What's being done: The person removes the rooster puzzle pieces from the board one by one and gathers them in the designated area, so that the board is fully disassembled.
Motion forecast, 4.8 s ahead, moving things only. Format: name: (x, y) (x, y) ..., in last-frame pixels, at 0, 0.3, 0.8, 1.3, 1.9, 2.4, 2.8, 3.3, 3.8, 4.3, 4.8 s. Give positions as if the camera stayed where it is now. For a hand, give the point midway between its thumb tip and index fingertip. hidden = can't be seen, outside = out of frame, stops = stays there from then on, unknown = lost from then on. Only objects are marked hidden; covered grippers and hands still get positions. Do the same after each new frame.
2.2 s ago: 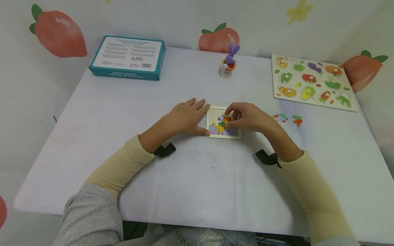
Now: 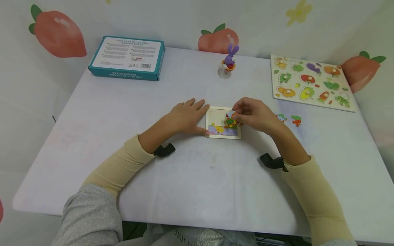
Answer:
green and yellow rooster body puzzle piece: (230, 120) (238, 118) (261, 117) (275, 125) (282, 129) stops
right hand: (232, 114) (241, 113) (263, 112) (278, 121) (283, 126) (281, 126) (278, 123) (242, 122) (233, 123) (234, 122) (236, 121)

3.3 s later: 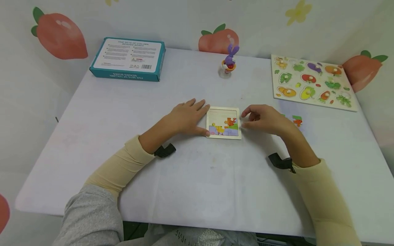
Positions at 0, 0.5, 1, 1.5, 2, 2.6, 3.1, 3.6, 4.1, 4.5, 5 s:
orange and green puzzle piece: (231, 122) (230, 123) (231, 122) (232, 122) (233, 120) (238, 117) (253, 115) (276, 116) (294, 125) (300, 133) (297, 132)
right hand: (242, 122) (234, 123) (235, 122) (236, 121) (237, 118) (242, 115) (257, 112) (282, 113) (299, 123) (304, 130) (301, 129)

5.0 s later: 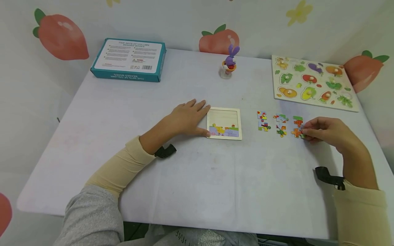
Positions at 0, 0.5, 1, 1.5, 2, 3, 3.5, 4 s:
lavender and pink corner puzzle piece: (213, 130) (213, 130) (213, 130) (213, 130) (214, 129) (218, 125) (235, 124) (252, 133)
right hand: (302, 130) (290, 124) (236, 129) (216, 128) (215, 129) (219, 120) (237, 120) (253, 129)

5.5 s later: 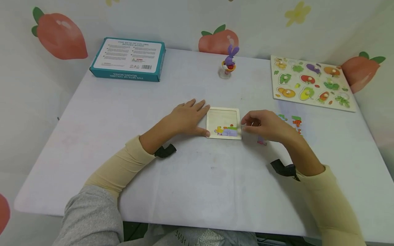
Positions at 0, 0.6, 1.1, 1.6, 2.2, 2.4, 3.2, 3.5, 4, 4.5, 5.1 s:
yellow and lavender puzzle piece: (220, 131) (220, 131) (220, 130) (222, 129) (222, 128) (224, 128) (245, 128) (255, 128) (267, 130) (280, 142) (281, 143)
right hand: (243, 128) (220, 131) (222, 129) (222, 126) (223, 126) (226, 125) (249, 125) (258, 125) (273, 129) (284, 139) (283, 132)

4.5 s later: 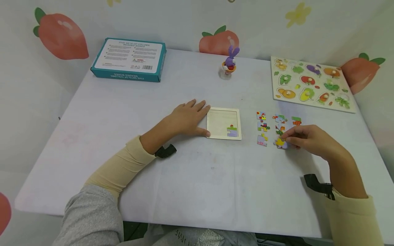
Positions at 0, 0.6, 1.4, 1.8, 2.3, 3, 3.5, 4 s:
lavender and green corner puzzle piece: (232, 132) (232, 132) (232, 131) (231, 132) (232, 131) (233, 132) (247, 131) (274, 134)
right hand: (284, 140) (283, 133) (232, 130) (231, 131) (232, 129) (236, 127) (250, 126) (279, 128)

